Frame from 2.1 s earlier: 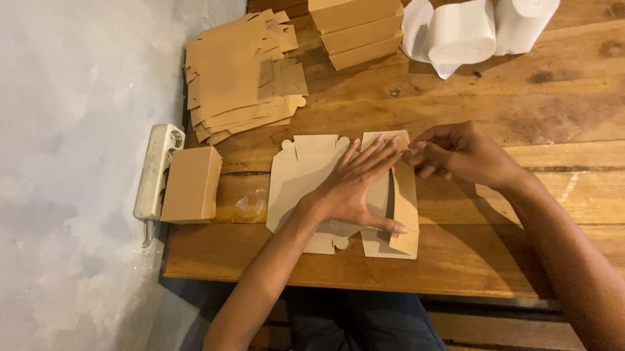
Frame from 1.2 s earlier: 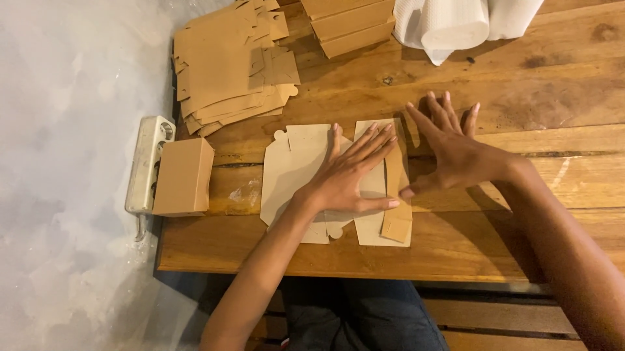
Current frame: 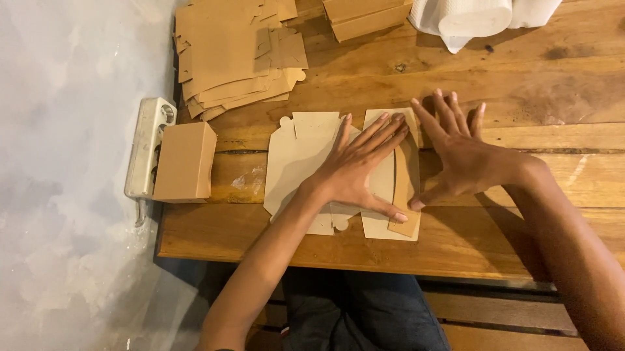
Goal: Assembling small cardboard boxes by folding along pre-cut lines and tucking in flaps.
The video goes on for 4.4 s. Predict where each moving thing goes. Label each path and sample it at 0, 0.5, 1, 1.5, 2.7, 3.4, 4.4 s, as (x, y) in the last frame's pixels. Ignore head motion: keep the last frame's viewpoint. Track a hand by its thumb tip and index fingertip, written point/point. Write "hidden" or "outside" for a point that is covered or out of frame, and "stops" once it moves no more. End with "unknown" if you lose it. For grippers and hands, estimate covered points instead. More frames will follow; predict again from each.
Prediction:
right hand: (413, 211)/(412, 96) (411, 196)/(415, 89) (416, 136)/(442, 72) (411, 189)/(423, 87) (415, 133)/(464, 56) (408, 204)/(428, 84) (414, 136)/(447, 66)

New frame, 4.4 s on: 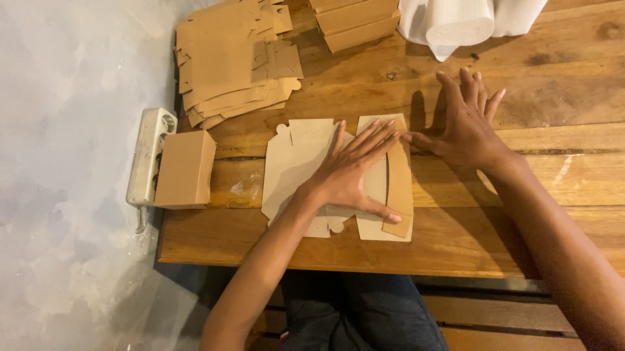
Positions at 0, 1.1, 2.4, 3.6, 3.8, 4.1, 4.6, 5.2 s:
flat die-cut cardboard box blank: (338, 178) (335, 178) (335, 178) (338, 176) (339, 176) (338, 177) (334, 179) (357, 158)
left hand: (394, 222)/(400, 131) (382, 152)/(363, 87) (360, 78)/(336, 31) (392, 205)/(397, 121) (395, 208)/(395, 123) (393, 207)/(393, 121) (388, 200)/(390, 121) (206, 93)/(281, 87)
right hand: (405, 140)/(434, 74) (403, 118)/(407, 70) (416, 99)/(399, 86) (403, 211)/(402, 106) (395, 189)/(405, 104) (399, 140)/(415, 93) (402, 175)/(395, 136) (446, 133)/(446, 125)

